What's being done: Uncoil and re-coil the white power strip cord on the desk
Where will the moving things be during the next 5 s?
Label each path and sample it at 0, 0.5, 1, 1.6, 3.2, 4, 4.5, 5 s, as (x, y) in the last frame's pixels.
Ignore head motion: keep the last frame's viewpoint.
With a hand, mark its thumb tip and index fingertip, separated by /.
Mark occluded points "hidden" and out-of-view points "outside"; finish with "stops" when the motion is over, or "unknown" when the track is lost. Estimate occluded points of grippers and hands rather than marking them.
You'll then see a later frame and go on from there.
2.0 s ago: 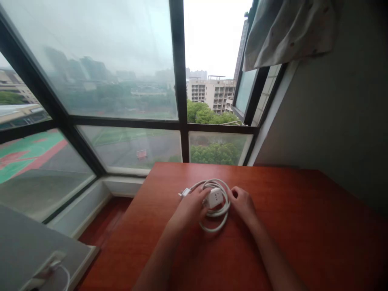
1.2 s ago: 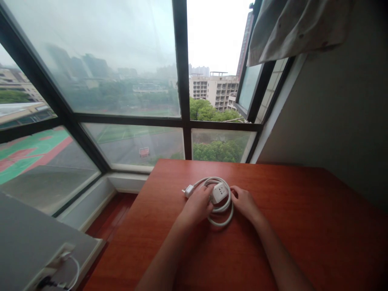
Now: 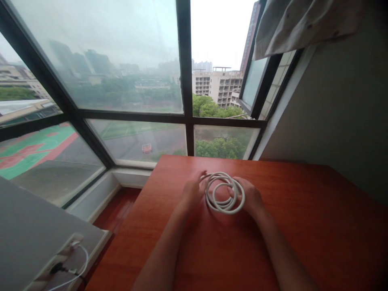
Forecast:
white power strip with cord: (223, 193) (230, 188) (227, 181) (225, 182) (239, 183) (232, 185) (225, 195) (225, 177)
left hand: (208, 182)/(209, 173) (185, 179)/(186, 173) (168, 171)/(167, 166) (190, 173)/(193, 170) (118, 171)/(123, 175) (221, 181)/(221, 180) (223, 189)/(225, 181) (201, 178)/(199, 182)
right hand: (231, 189)/(231, 182) (262, 186)/(264, 182) (258, 182)/(259, 186) (243, 185)/(248, 180) (271, 179)/(269, 182) (245, 180)/(240, 174) (225, 197)/(222, 194) (261, 178)/(260, 179)

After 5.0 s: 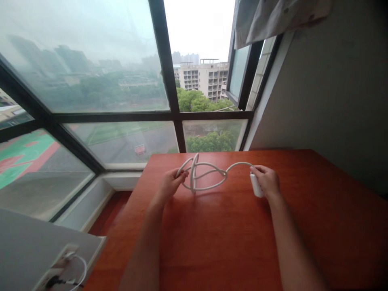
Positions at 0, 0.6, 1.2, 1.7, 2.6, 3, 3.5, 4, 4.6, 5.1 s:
white power strip with cord: (216, 171) (218, 184) (215, 184) (211, 185) (210, 184) (206, 185) (206, 186) (205, 186) (207, 189) (211, 192)
left hand: (191, 175)/(190, 179) (195, 181)/(197, 177) (172, 167)/(177, 164) (168, 164)/(162, 161) (173, 164)/(168, 162) (174, 164)/(169, 163) (170, 164)/(165, 162) (170, 165)/(165, 164) (185, 167)/(181, 166) (202, 174)/(202, 172)
right hand: (250, 168)/(249, 169) (238, 176)/(234, 175) (235, 177)/(233, 174) (235, 177)/(233, 175) (241, 175)/(238, 173) (232, 173)/(230, 168) (198, 189)/(197, 188) (206, 186)/(203, 183) (205, 185)/(207, 175) (215, 177)/(210, 175)

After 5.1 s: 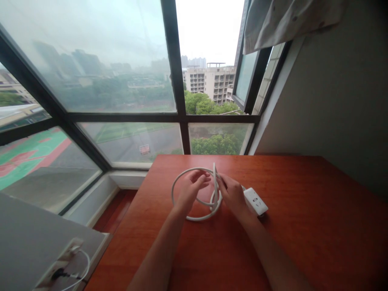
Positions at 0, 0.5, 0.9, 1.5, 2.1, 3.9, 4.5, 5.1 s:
white power strip with cord: (215, 194) (217, 188) (219, 190) (229, 179) (223, 183) (234, 187) (232, 188) (228, 180)
left hand: (207, 176)/(206, 174) (194, 176)/(196, 177) (201, 182)/(204, 178) (189, 174)/(189, 174) (199, 175)/(199, 169) (186, 185)/(190, 177) (191, 184)/(194, 180) (203, 177)/(204, 176)
right hand: (219, 180)/(214, 177) (238, 170)/(234, 170) (234, 174)/(231, 173) (286, 169)/(280, 167) (243, 170)/(241, 169) (271, 184)/(268, 182) (261, 186)/(255, 182) (249, 184)/(249, 181)

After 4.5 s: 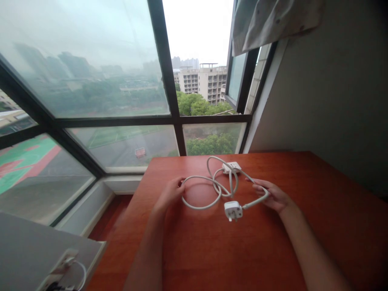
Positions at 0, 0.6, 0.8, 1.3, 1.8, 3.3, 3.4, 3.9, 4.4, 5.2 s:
white power strip with cord: (227, 187) (223, 179) (222, 177) (226, 178) (225, 179) (228, 175) (228, 175) (230, 173) (230, 178) (220, 191)
left hand: (187, 185)/(190, 182) (198, 178)/(200, 177) (196, 174)/(196, 174) (215, 187)/(217, 182) (219, 201)/(223, 203) (170, 183)/(170, 184) (170, 182)/(170, 182) (178, 173)/(176, 171) (196, 179)/(200, 170) (200, 180)/(203, 171)
right hand: (255, 183)/(249, 180) (244, 182)/(243, 179) (246, 182)/(244, 178) (243, 184)/(240, 182) (240, 175)/(238, 164) (271, 160)/(279, 155) (269, 160)/(277, 155) (256, 164)/(268, 156) (245, 163)/(249, 156) (219, 188)/(217, 175)

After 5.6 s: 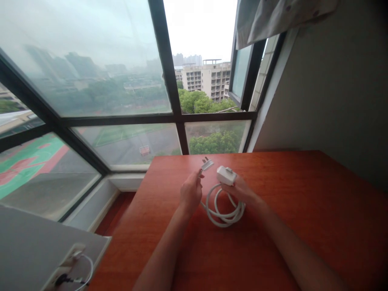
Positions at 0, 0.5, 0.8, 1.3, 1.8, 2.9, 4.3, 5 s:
white power strip with cord: (224, 194) (231, 195) (232, 191) (232, 189) (229, 192) (220, 195) (203, 188) (199, 176)
left hand: (199, 181)/(203, 170) (202, 184)/(207, 175) (204, 185)/(210, 176) (213, 193)/(220, 184) (215, 183)/(213, 175) (216, 181)/(213, 174) (177, 167)/(177, 170) (168, 170)/(169, 173)
right hand: (223, 187)/(220, 183) (239, 191)/(233, 180) (241, 183)/(233, 175) (231, 180)/(225, 170) (224, 182)/(219, 181) (217, 184)/(216, 183) (220, 177)/(213, 175) (236, 166)/(234, 163)

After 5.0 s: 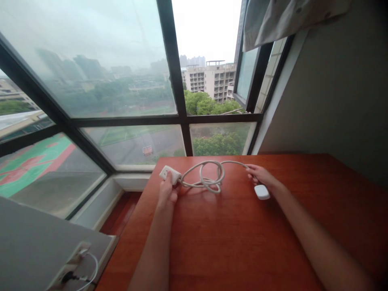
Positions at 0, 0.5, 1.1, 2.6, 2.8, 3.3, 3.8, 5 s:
white power strip with cord: (205, 178) (207, 176) (213, 182) (219, 179) (219, 179) (216, 180) (215, 179) (213, 179)
left hand: (173, 171)/(175, 174) (161, 171)/(155, 173) (204, 182)/(199, 170) (216, 192)/(221, 180) (211, 187)/(216, 175) (208, 185)/(214, 178) (207, 193)/(216, 185) (198, 177)/(193, 166)

